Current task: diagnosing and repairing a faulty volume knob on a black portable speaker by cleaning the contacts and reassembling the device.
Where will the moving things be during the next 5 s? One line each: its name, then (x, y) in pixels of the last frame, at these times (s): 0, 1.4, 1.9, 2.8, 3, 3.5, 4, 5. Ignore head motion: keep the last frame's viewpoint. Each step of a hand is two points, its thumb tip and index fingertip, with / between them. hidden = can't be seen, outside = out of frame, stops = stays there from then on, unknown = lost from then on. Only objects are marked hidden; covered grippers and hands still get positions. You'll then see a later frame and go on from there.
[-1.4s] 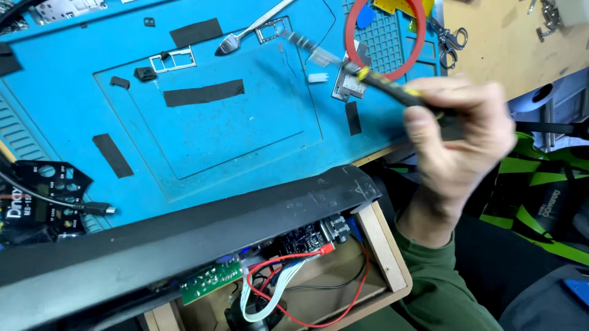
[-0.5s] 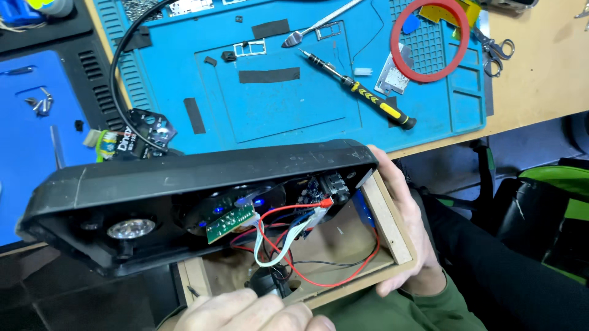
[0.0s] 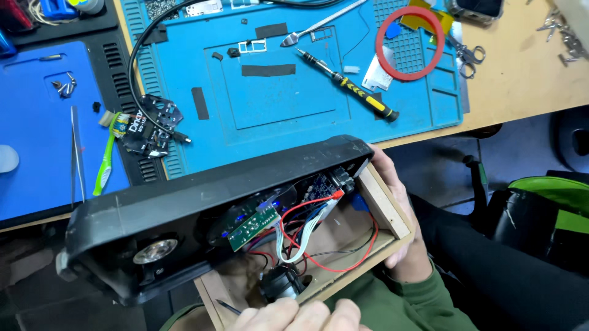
black plastic speaker panel with circuit boards: (225, 216) (253, 188) (255, 165) (258, 137) stops
wooden speaker cabinet: (308, 256) (317, 236) (311, 220) (306, 204) stops
blue and gray handled screwdriver: hidden (255, 283) (240, 260) hidden hidden outside (310, 329) (282, 286)
small screw with black washer: hidden hidden hidden hidden hidden (402, 236) (391, 216) (378, 207)
right hand: (391, 260)/(365, 144) (398, 256)/(384, 144) (391, 250)/(383, 139) (383, 295)/(357, 265) (390, 326)/(362, 293) (416, 240)/(398, 238) (405, 217)/(376, 220) (382, 209)/(367, 201)

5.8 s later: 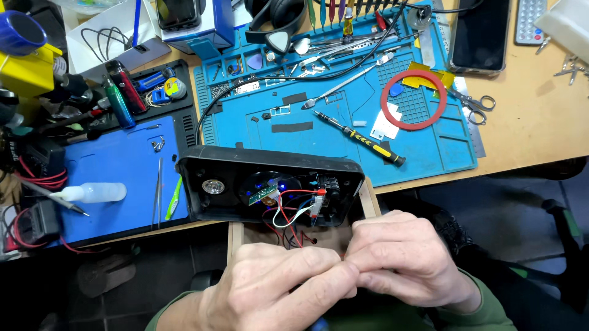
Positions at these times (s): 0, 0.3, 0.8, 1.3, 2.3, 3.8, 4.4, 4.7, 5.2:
black plastic speaker panel with circuit boards: (271, 186) (271, 186) (277, 182) (276, 183) (280, 180) (284, 179) (275, 177) (279, 179) (283, 180)
blue and gray handled screwdriver: (318, 324) (338, 298) (324, 213) (327, 209) (342, 207) (325, 213) (337, 224) (276, 263) (315, 259)
left hand: (342, 290)/(352, 270) (365, 260)/(355, 243) (345, 193)/(335, 181) (345, 189)/(333, 182) (347, 185)/(335, 182) (341, 196)/(331, 187) (337, 196)/(329, 193) (332, 270)/(318, 256) (330, 280)/(313, 278)
right hand: (356, 281)/(346, 275) (370, 259)/(353, 249) (350, 207)/(349, 151) (346, 205)/(339, 158) (346, 201)/(337, 162) (343, 203)/(334, 165) (343, 202)/(330, 169) (339, 202)/(326, 166) (343, 201)/(324, 167)

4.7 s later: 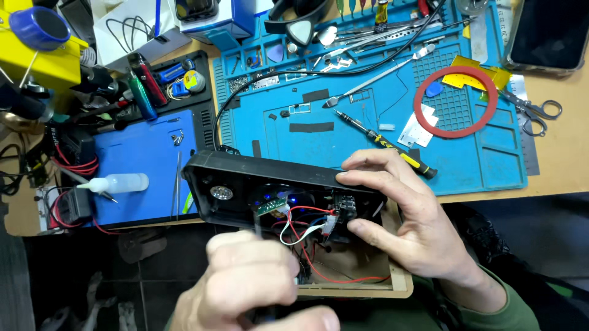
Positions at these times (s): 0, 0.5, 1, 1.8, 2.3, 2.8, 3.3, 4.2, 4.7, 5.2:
black plastic speaker panel with circuit boards: (283, 193) (285, 198) (284, 201) (235, 214) (268, 190) (265, 196) (264, 204) (277, 204) stops
blue and gray handled screwdriver: (265, 299) (313, 289) (326, 276) (356, 330) (377, 287) (343, 278) (339, 285) (331, 271) (334, 268) (336, 266)
left hand: (327, 312)/(312, 298) (329, 315)/(308, 312) (348, 316)/(328, 298) (313, 305)/(332, 278) (207, 207)/(210, 141) (215, 192)/(213, 155) (217, 202)/(218, 164) (227, 199)/(224, 164) stops
right hand: (349, 223)/(338, 180) (352, 223)/(335, 182) (354, 220)/(336, 181) outside/(376, 296) outside/(373, 309) (328, 283)/(361, 288) (317, 287)/(362, 310) (314, 267)/(353, 294) (316, 262)/(352, 284) (318, 262)/(359, 289)

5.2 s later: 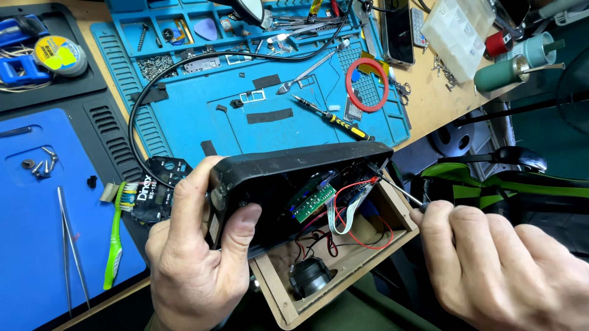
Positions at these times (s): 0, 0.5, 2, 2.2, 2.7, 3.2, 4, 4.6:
black plastic speaker panel with circuit boards: (296, 193) (296, 191) (295, 195) (295, 195) (293, 195) (304, 193) (283, 198) (302, 187)
blue and gray handled screwdriver: (429, 210) (429, 209) (424, 209) (425, 210) (425, 209) (472, 210) (374, 137) (360, 137)
left hand: (249, 207)/(216, 161) (249, 207)/(217, 162) (246, 210)/(216, 163) (246, 210)/(214, 163) (246, 210)/(211, 162) (260, 210)/(208, 152) (142, 191)/(136, 184) (122, 218)/(122, 212)
right hand: (420, 212)/(451, 218) (416, 206)/(452, 222) (426, 195)/(442, 217) (408, 204)/(454, 243) (418, 204)/(448, 235) (458, 207)/(476, 198) (378, 139)/(368, 149) (371, 139)/(350, 153)

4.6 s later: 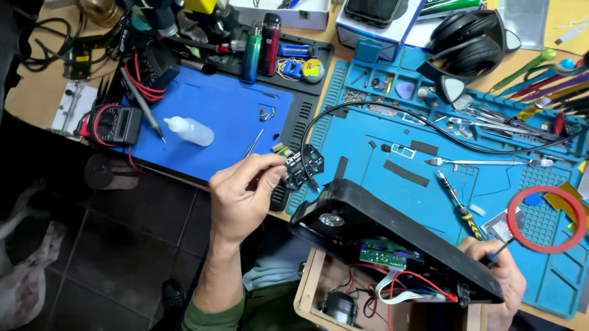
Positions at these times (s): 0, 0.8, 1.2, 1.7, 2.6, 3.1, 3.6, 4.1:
black plastic speaker panel with circuit boards: (394, 246) (383, 237) (383, 234) (383, 234) (383, 234) (383, 234) (387, 227) (387, 229)
blue and gray handled screwdriver: (492, 257) (497, 258) outside outside outside (477, 309) (464, 307) (461, 309)
left hand: (281, 165)/(283, 163) (254, 99)/(259, 105) outside outside outside/(403, 330) (394, 309)/(401, 224) (385, 272)/(400, 222) (397, 276)/(400, 223)
right hand: (502, 267)/(470, 265) (510, 269)/(476, 265) outside outside (464, 303)/(474, 309) (463, 291)/(476, 304) (482, 302)/(473, 305) (463, 287)/(477, 325)

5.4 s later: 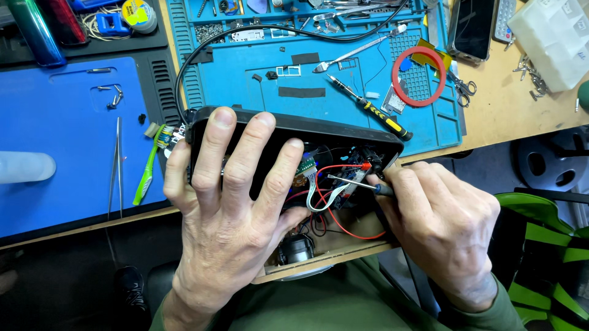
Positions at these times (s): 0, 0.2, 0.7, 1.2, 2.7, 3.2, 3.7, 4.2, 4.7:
blue and gray handled screwdriver: (385, 190) (384, 190) (381, 184) (385, 191) (437, 223) (429, 225) (426, 224) (417, 228) (418, 221)
left hand: (325, 201)/(296, 144) (323, 194)/(295, 145) (322, 192)/(296, 145) (323, 192)/(297, 145) (313, 193)/(301, 153) (299, 194)/(300, 152) (292, 191)/(298, 152) (282, 161)/(295, 157) (284, 161)/(297, 156)
right hand: (375, 180)/(394, 178) (372, 177)/(398, 180) (374, 171)/(402, 192) (375, 179)/(393, 177) (449, 232)/(447, 222) (463, 240)/(435, 219) (458, 226)/(438, 218) (430, 227)/(426, 222) (429, 213)/(433, 221)

